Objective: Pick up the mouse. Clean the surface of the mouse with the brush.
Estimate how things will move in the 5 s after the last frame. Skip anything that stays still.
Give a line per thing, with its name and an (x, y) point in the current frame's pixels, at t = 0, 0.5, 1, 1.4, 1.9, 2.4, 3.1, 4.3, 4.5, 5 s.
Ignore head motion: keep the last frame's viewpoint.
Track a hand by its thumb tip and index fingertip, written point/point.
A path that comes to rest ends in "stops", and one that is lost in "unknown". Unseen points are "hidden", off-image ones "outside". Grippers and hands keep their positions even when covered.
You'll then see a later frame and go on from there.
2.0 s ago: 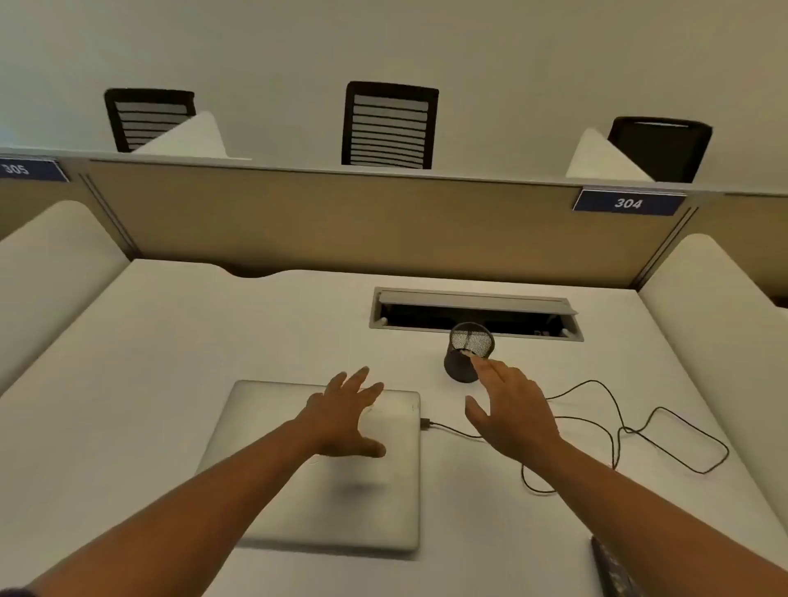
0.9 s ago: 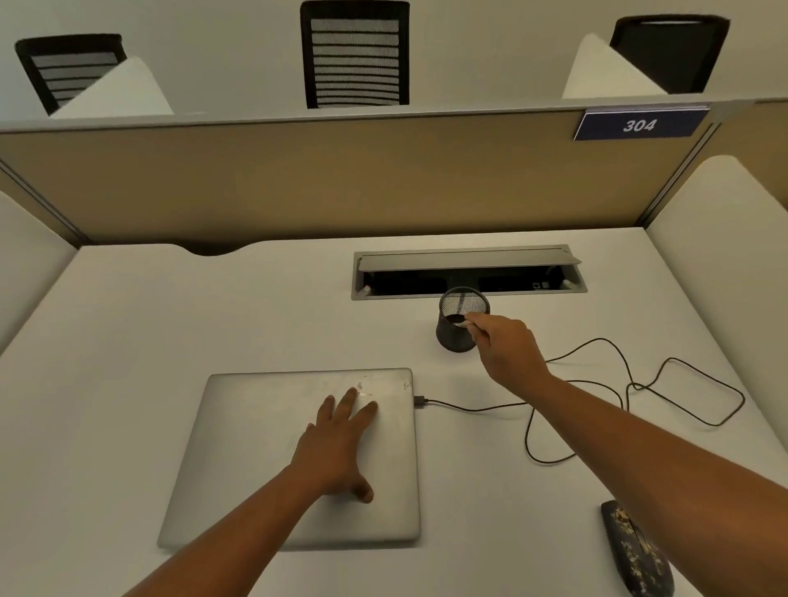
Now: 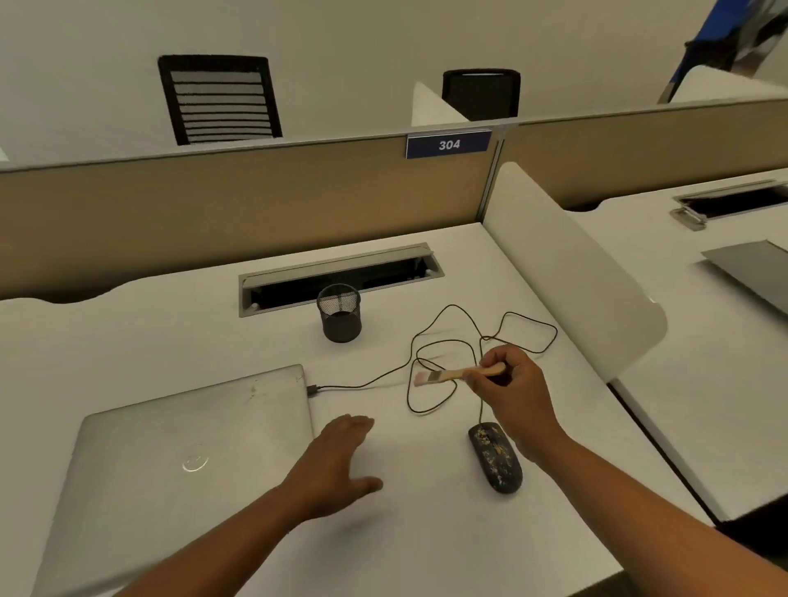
small wooden-handled brush: (459, 373) (561, 429) (581, 453) (588, 462) outside outside outside outside outside outside
black wired mouse: (495, 457) (495, 457) (496, 455) (512, 470) outside outside outside outside outside outside
left hand: (385, 474)/(369, 408) (502, 512)/(457, 407) (521, 504)/(470, 400) (532, 523)/(495, 408) outside/(585, 534) outside outside outside outside outside
right hand: (466, 376)/(480, 371) (575, 434)/(579, 424) (595, 458)/(594, 451) (604, 469)/(601, 460) outside outside outside outside outside outside

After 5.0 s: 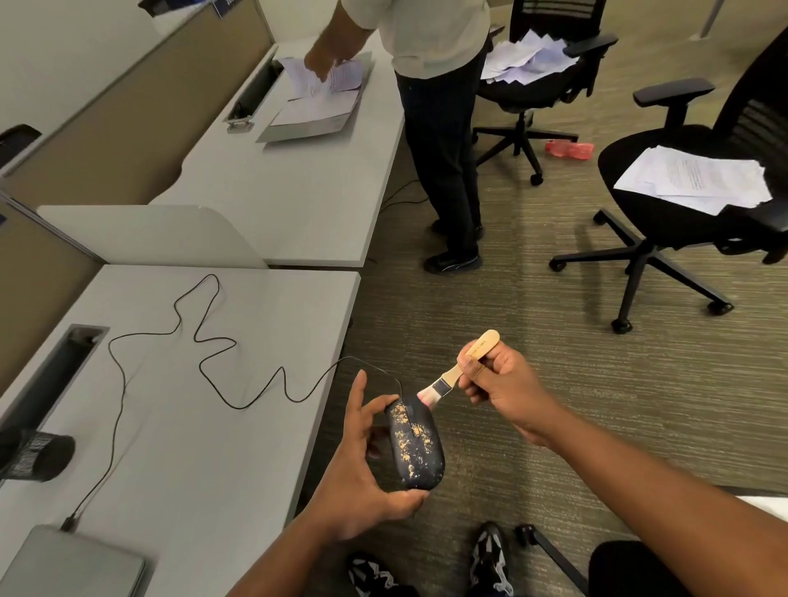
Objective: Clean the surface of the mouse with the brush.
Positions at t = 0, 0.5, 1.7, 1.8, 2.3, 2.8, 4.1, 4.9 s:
small wooden-handled brush: (458, 369) (460, 370) (460, 407) (466, 412) (455, 390) (461, 406) (463, 402) (427, 412)
black wired mouse: (415, 442) (411, 441) (401, 429) (399, 426) (400, 426) (395, 420) (389, 416) (397, 423)
left hand: (426, 498)/(359, 377) (424, 496)/(360, 376) (426, 485)/(363, 367) (427, 483)/(361, 367) (426, 480)/(362, 365) (423, 468)/(348, 363) (421, 461)/(343, 361) (426, 475)/(360, 362)
right hand: (460, 361)/(456, 362) (456, 363)/(457, 370) (460, 399)/(454, 407) (463, 402)/(459, 412) (448, 398)/(445, 394) (463, 420)/(456, 418) (459, 410)/(455, 400) (427, 405)/(421, 410)

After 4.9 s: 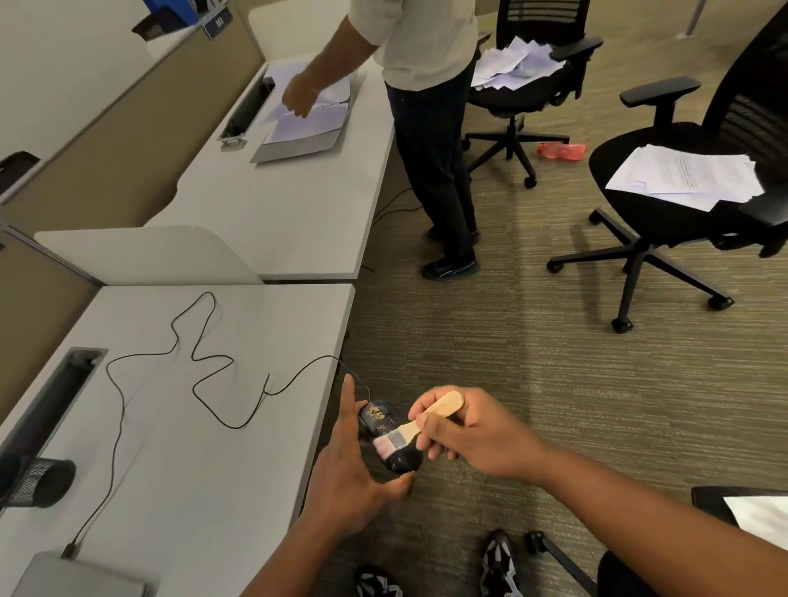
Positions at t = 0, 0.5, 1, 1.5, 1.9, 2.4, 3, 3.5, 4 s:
small wooden-handled brush: (419, 425) (439, 439) (427, 438) (444, 444) (449, 445) (455, 415) (423, 405) (430, 432) (445, 432)
right hand: (418, 418)/(413, 423) (438, 436)/(434, 445) (430, 437)/(423, 440) (444, 441)/(439, 447) (449, 441)/(444, 447) (442, 412)/(448, 419) (416, 410)/(417, 416) (426, 435)/(427, 443) (444, 439)/(446, 444)

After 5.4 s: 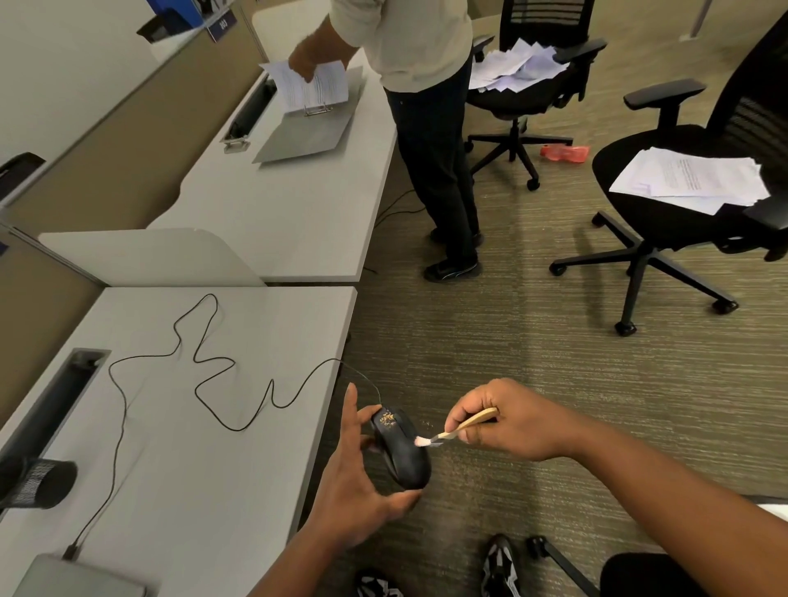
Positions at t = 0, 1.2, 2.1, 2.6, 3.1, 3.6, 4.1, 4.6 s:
small wooden-handled brush: (456, 430) (447, 400) (445, 395) (448, 404) (440, 407) (444, 406) (453, 404) (446, 407)
black wired mouse: (401, 448) (431, 465) (432, 464) (427, 462) (431, 470) stops
left hand: (425, 503)/(353, 387) (443, 521)/(374, 395) (443, 520)/(372, 393) (439, 519)/(367, 393) (443, 524)/(376, 398) (445, 524)/(371, 401) (446, 524)/(371, 402) (443, 517)/(372, 397)
right hand: (458, 432)/(448, 433) (446, 385)/(444, 400) (433, 395)/(435, 396) (438, 392)/(442, 403) (429, 399)/(438, 412) (437, 398)/(445, 412) (444, 401)/(451, 414) (435, 414)/(429, 397)

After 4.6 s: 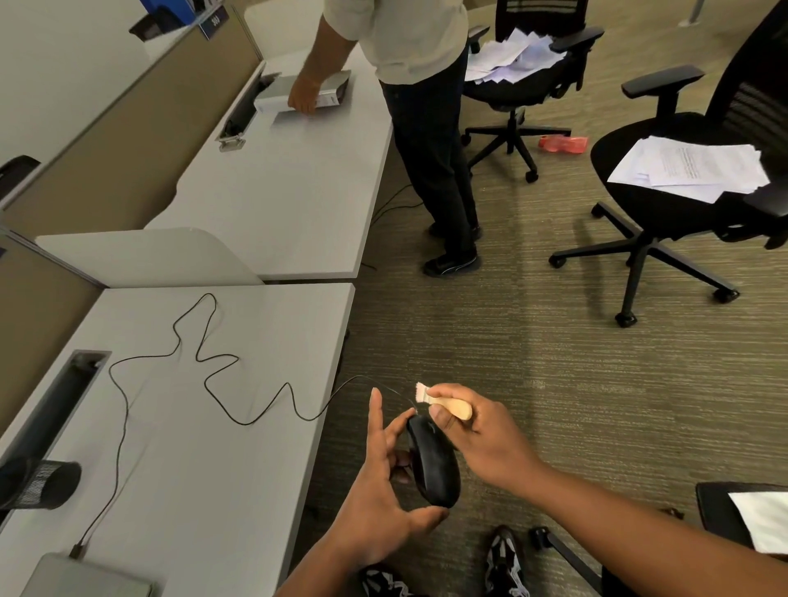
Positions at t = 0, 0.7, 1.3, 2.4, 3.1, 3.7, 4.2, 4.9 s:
small wooden-handled brush: (443, 401) (442, 402) (445, 399) (452, 382) (440, 383) (446, 379) (437, 390) (444, 389)
black wired mouse: (433, 460) (431, 453) (426, 457) (425, 457) (436, 467) (429, 468) (432, 476) (431, 481)
left hand: (442, 510)/(370, 393) (441, 502)/(363, 393) (438, 509)/(362, 392) (437, 514)/(372, 394) (450, 524)/(387, 398) (443, 527)/(382, 402) (448, 543)/(397, 414) (446, 546)/(397, 418)
right hand: (433, 409)/(426, 392) (437, 408)/(429, 393) (448, 389)/(435, 395) (446, 371)/(442, 379) (431, 368)/(433, 385) (438, 358)/(441, 381) (427, 375)/(429, 390) (434, 371)/(436, 392)

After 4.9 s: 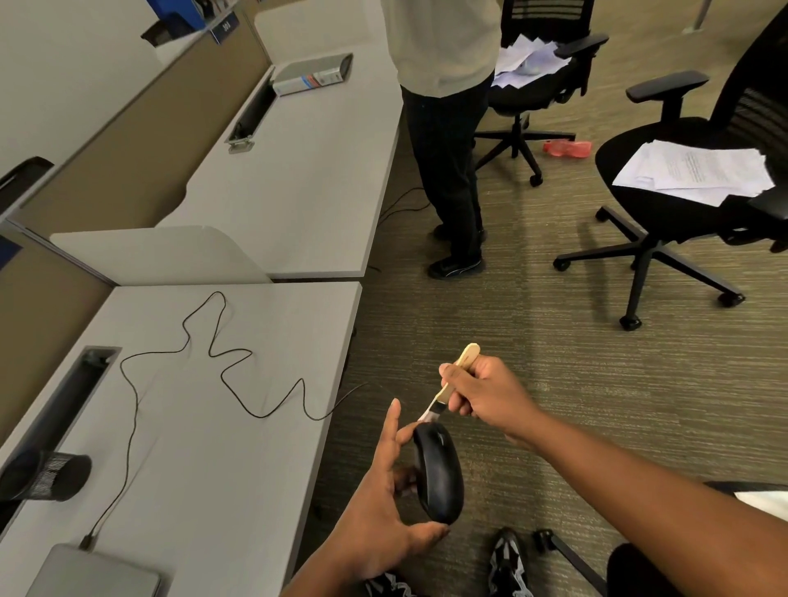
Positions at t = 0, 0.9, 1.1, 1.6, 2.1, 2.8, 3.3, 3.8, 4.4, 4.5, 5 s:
small wooden-handled brush: (451, 384) (450, 385) (443, 389) (460, 365) (444, 385) (434, 386) (434, 399) (438, 412) (427, 413) (429, 423) (425, 406)
black wired mouse: (438, 473) (435, 473) (436, 472) (427, 462) (419, 450) (414, 444) (411, 442) (405, 443) (396, 445) (395, 443) (401, 453)
left hand: (453, 536)/(405, 412) (448, 537)/(406, 414) (448, 537)/(407, 414) (439, 524)/(388, 402) (438, 510)/(388, 399) (440, 504)/(396, 398) (434, 500)/(393, 397) (428, 494)/(386, 392) (417, 496)/(375, 400) (415, 494)/(375, 397) (413, 506)/(384, 405)
right hand: (441, 366)/(443, 387) (440, 367)/(442, 388) (436, 374)/(437, 390) (460, 368)/(451, 363) (441, 377)/(435, 387) (429, 381)/(424, 392) (430, 394)/(423, 406) (428, 401)/(422, 409) (422, 412)/(418, 418) (425, 423)/(419, 431) (424, 405)/(415, 412)

